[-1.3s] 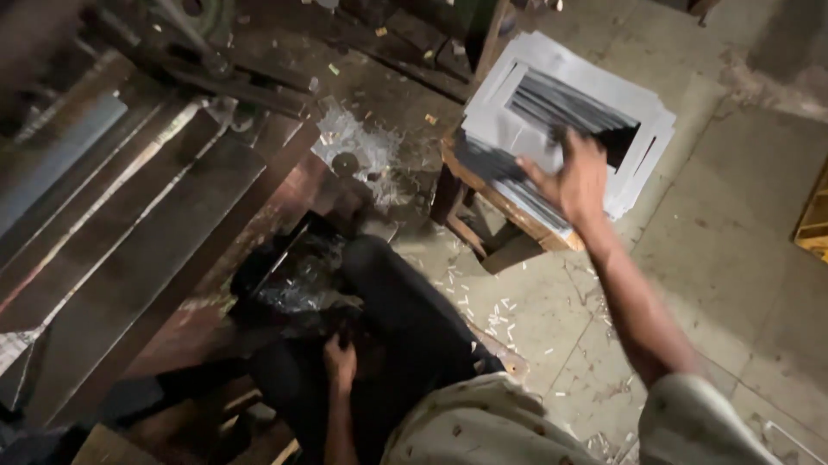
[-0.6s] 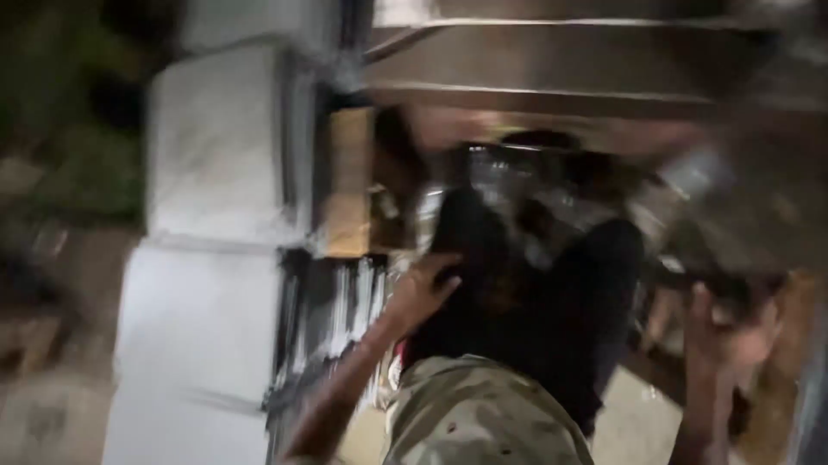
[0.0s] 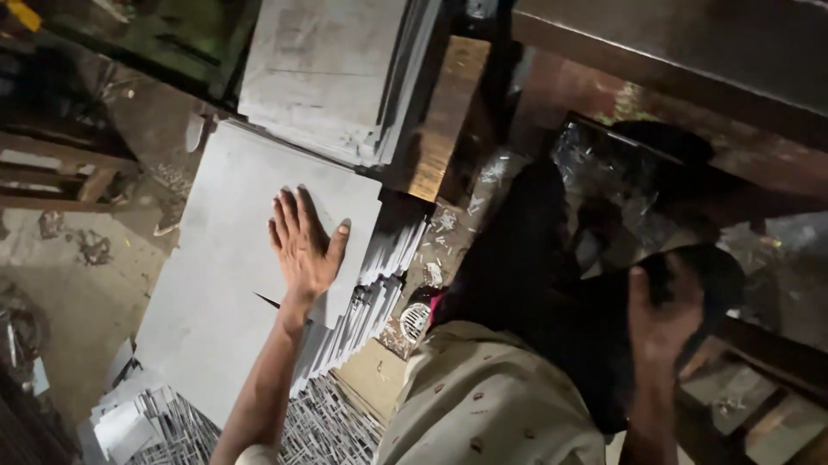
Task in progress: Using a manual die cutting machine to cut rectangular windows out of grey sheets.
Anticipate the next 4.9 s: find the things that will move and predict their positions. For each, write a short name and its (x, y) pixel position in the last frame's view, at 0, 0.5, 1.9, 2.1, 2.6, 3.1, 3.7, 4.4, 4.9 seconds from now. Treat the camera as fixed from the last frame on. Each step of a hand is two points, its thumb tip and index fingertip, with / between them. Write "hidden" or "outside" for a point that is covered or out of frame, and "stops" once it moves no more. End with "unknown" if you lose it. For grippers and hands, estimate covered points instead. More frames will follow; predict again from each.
grey sheet with rectangular window: hidden hidden outside outside outside (817, 365) outside outside outside
plain grey sheet with notched corners: (252, 265) (277, 257) (560, 202) (581, 186) outside outside hidden hidden hidden
left hand: (350, 223)/(298, 186) (360, 340)/(311, 246) (460, 214)/(465, 208) (481, 207)/(479, 192) outside outside outside/(819, 71) (605, 253)/(607, 238) unknown
right hand: (644, 272)/(676, 263) (627, 275)/(653, 262) outside outside outside/(824, 416) (761, 431)/(740, 417) (743, 451)/outside outside outside

